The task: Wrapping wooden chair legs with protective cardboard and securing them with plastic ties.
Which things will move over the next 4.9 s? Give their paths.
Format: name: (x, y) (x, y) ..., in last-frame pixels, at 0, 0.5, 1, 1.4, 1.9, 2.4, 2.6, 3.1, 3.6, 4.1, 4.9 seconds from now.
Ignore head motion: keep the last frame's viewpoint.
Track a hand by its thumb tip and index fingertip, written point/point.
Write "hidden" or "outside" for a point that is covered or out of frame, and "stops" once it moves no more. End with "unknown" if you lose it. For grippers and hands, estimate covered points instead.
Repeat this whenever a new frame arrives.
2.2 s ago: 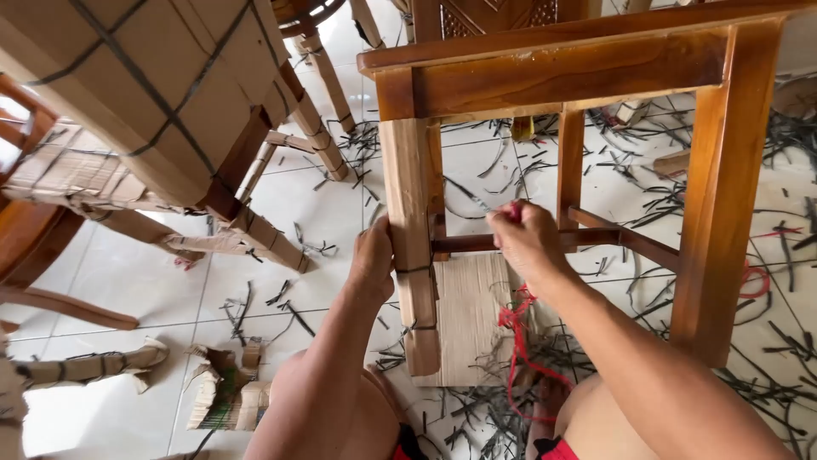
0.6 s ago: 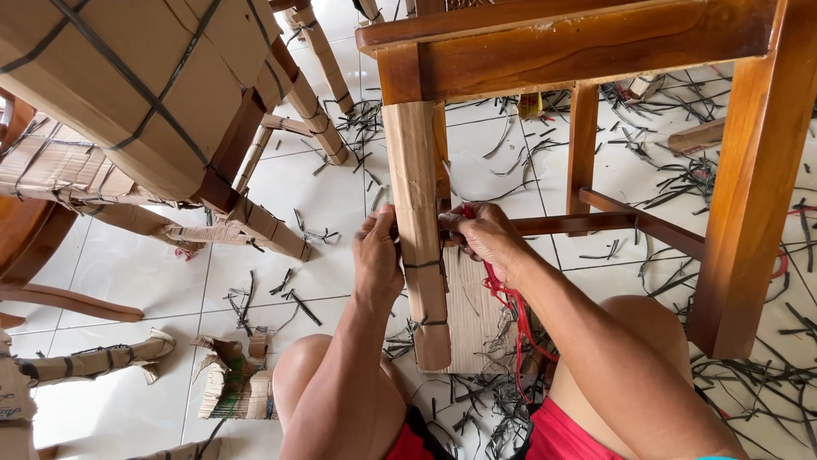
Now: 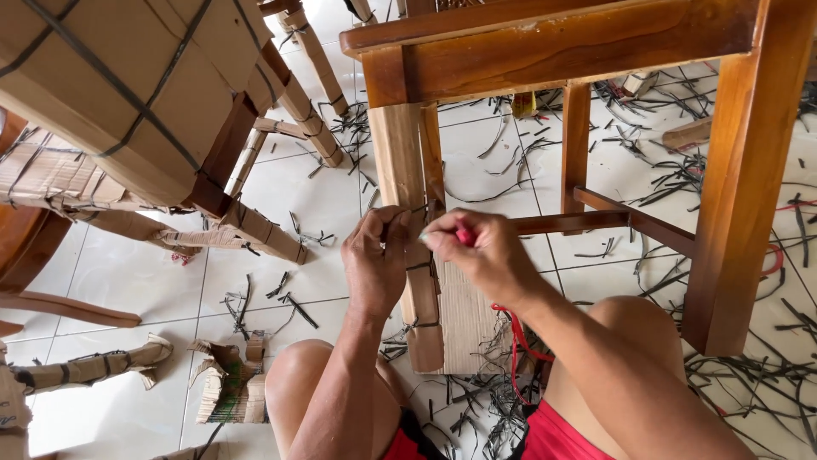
pink utility knife with red string: (462, 234) (440, 240) (455, 219) (449, 228) (453, 225) (453, 219) (452, 213) (462, 216) stops
dark plastic tie strip: (416, 230) (402, 239) (386, 246) (379, 224) (412, 240) (416, 226) (415, 225) (412, 223) (407, 226) (409, 224) (413, 222)
left hand: (401, 213)/(408, 217) (405, 233)/(419, 220) (412, 225)/(420, 227) (413, 231)/(413, 227) (401, 231)/(417, 223) (403, 229)/(412, 222) (409, 231)/(418, 228) (412, 249)/(409, 229) (409, 255)/(403, 262) (406, 247)/(399, 261) (413, 233)/(422, 259)
right hand: (432, 240)/(428, 239) (416, 244)/(409, 248) (429, 221)/(431, 226) (426, 233)/(433, 244) (431, 229)/(421, 219) (427, 219)/(419, 224) (419, 214)/(417, 223) (435, 211)/(435, 225) (427, 213)/(426, 230) (431, 209)/(429, 226) (443, 217)/(438, 221)

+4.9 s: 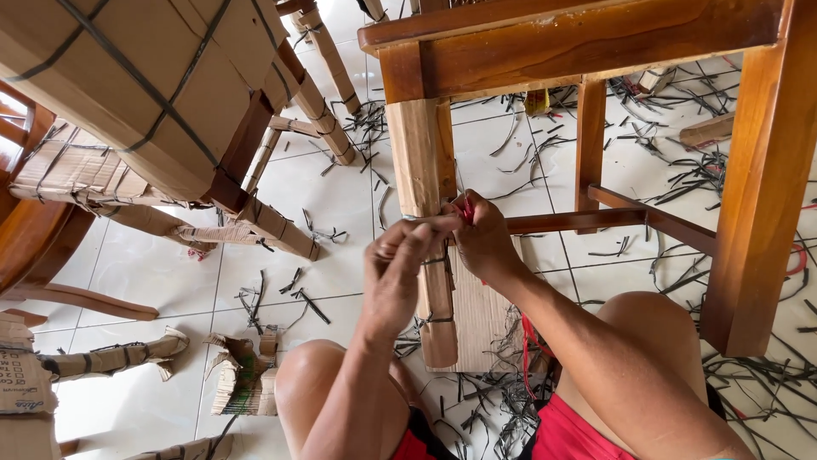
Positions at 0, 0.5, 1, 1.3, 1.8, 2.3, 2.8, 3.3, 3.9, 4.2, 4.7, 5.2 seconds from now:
pink utility knife with red string: (466, 208) (473, 213) (485, 206) (488, 211) (484, 217) (489, 210) (487, 210) (483, 213) (482, 211) (479, 215) (477, 220) (470, 224)
dark plastic tie strip: (421, 218) (442, 213) (433, 214) (437, 212) (441, 202) (431, 214) (429, 215) (431, 219) (436, 225) (421, 226) (432, 231) (433, 216)
left hand: (421, 229)/(430, 254) (438, 216)/(455, 225) (380, 200)/(401, 207) (419, 207)/(416, 188) (433, 209)/(432, 200) (408, 202)/(414, 205) (404, 210)/(409, 218) (414, 220)/(418, 219) (428, 220)/(415, 211) (424, 225)/(419, 208) (423, 227)/(431, 214) (427, 215)/(428, 219)
right hand: (451, 214)/(446, 219) (456, 213)/(449, 223) (461, 200)/(457, 211) (457, 202)/(459, 215) (456, 210)/(458, 219) (459, 202)/(458, 211) (457, 205)/(457, 214) (449, 209)/(449, 226) (451, 213)/(450, 226) (446, 216)/(447, 228) (444, 222)/(445, 232) (441, 228)/(441, 216)

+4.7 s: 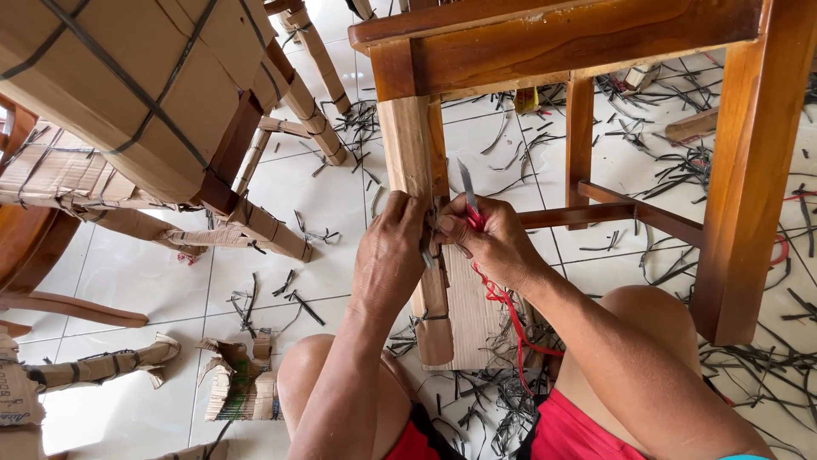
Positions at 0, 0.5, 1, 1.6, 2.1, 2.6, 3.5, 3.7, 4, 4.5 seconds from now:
pink utility knife with red string: (474, 216) (466, 220) (457, 215) (459, 214) (459, 215) (460, 212) (461, 214) (458, 214) (447, 213) (445, 212)
dark plastic tie strip: (429, 227) (429, 213) (429, 220) (431, 216) (430, 220) (431, 223) (424, 213) stops
left hand: (420, 223)/(428, 210) (424, 211)/(424, 216) (425, 226)/(429, 222) (427, 221)/(425, 225) (428, 227)/(420, 231) (423, 228)/(428, 227) (423, 217)/(421, 213) (423, 216)/(418, 215) stops
right hand: (440, 219)/(441, 228) (438, 224)/(437, 213) (432, 227)/(436, 218) (438, 225)/(437, 217) (437, 228)/(436, 223) (437, 222)/(436, 215) (434, 214)/(428, 202) (432, 215)/(423, 209) (426, 227)/(424, 212) (427, 211)/(433, 208)

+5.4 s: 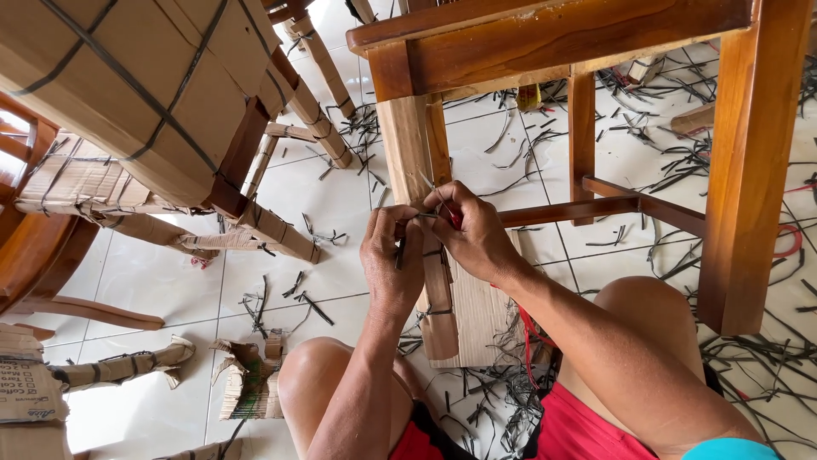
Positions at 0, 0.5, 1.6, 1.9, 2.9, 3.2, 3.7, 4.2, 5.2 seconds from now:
pink utility knife with red string: (452, 217) (454, 212) (459, 217) (459, 202) (466, 185) (463, 198) (491, 211) (465, 239) (476, 195)
dark plastic tie strip: (417, 217) (415, 219) (413, 214) (412, 214) (421, 210) (443, 201) (403, 210) (398, 211) (413, 214)
left hand: (416, 223)/(418, 216) (418, 224)/(421, 219) (381, 211)/(399, 230) (378, 211)/(394, 235) (406, 199)/(407, 220) (451, 191)/(458, 206) (379, 196)/(398, 208) (371, 207)/(384, 224) (380, 210)/(393, 213)
right hand: (432, 223)/(427, 208) (427, 212)/(428, 214) (432, 210)/(438, 225) (438, 200)/(441, 215) (438, 192)/(444, 206) (435, 192)/(442, 198) (475, 175)/(466, 197) (455, 251)/(463, 237) (448, 203)/(449, 209)

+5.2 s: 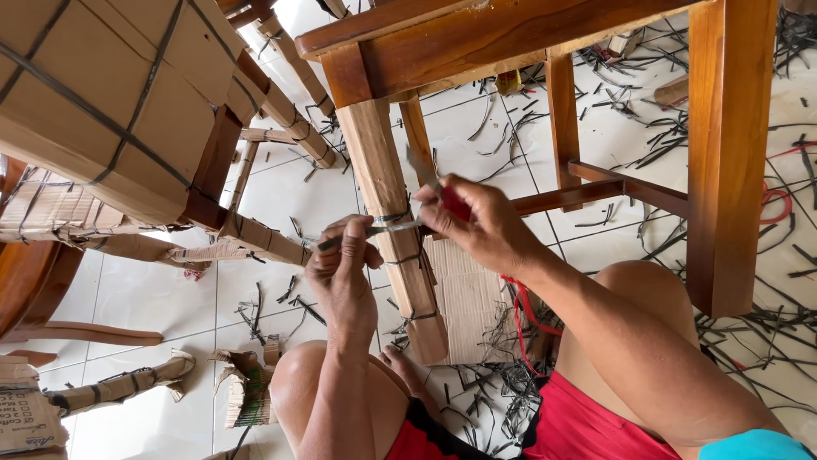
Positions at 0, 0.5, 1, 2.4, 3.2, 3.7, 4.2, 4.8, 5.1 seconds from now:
pink utility knife with red string: (449, 198) (451, 214) (489, 190) (627, 172) (666, 228) (636, 251) (669, 224) (568, 225) (501, 246)
long frayed dark plastic tie strip: hidden hidden hidden hidden (506, 284) (506, 284) (525, 261) (481, 235) (428, 204)
left hand: (352, 222)/(367, 224) (402, 221)/(404, 225) (385, 230)/(396, 229) (306, 292)/(319, 291) (491, 284)/(496, 287) (496, 291)/(484, 272) (527, 257)/(524, 254) (457, 191)/(452, 195) (346, 169)/(348, 175)
right hand: (421, 210)/(425, 214) (420, 229)/(417, 228) (464, 193)/(467, 203) (580, 160)/(584, 156) (632, 240)/(644, 250) (612, 260)/(624, 237) (631, 216)/(643, 215) (528, 216)/(514, 217) (471, 262)/(467, 270)

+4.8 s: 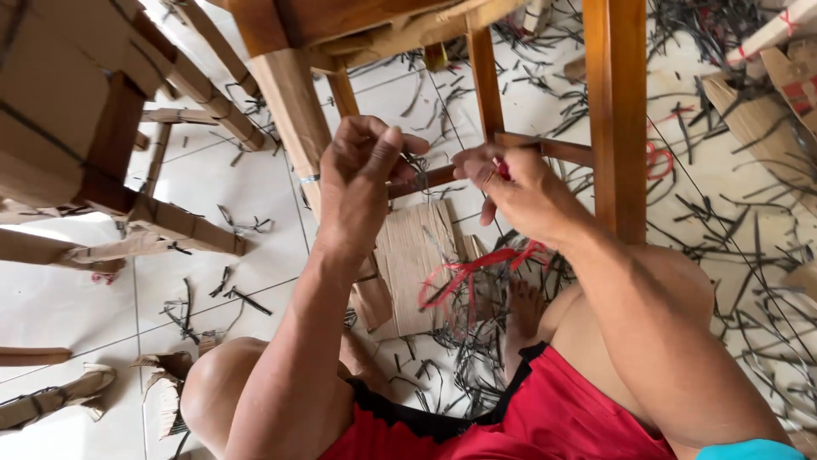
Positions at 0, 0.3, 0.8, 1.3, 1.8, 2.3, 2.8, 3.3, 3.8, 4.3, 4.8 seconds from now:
pink utility knife with red string: (502, 169) (442, 196) (409, 193) (414, 187) (424, 184) (480, 135) (519, 107) (508, 102) (481, 131) (499, 106) (538, 92)
long frayed dark plastic tie strip: (419, 176) (366, 150) (298, 145) (273, 134) (326, 137) (436, 175) (423, 147) (382, 123) (353, 127) (348, 131) (275, 91)
left hand: (393, 130)/(389, 137) (273, 103)/(277, 112) (173, 102)/(170, 100) (202, 111)/(204, 103) (229, 108)/(236, 108) (437, 209)/(448, 189) (398, 159)/(407, 168) (338, 132)/(344, 151) (327, 128)/(333, 146) (316, 131)/(322, 151) (235, 111)/(252, 122)
right hand: (464, 160)/(453, 165) (413, 213)/(411, 223) (390, 204)/(374, 189) (396, 197)/(384, 173) (403, 193)/(409, 206) (451, 120)/(448, 134) (492, 86)/(486, 96) (475, 95)/(470, 113) (452, 137)/(440, 119) (486, 66)/(473, 111) (499, 70)/(492, 72)

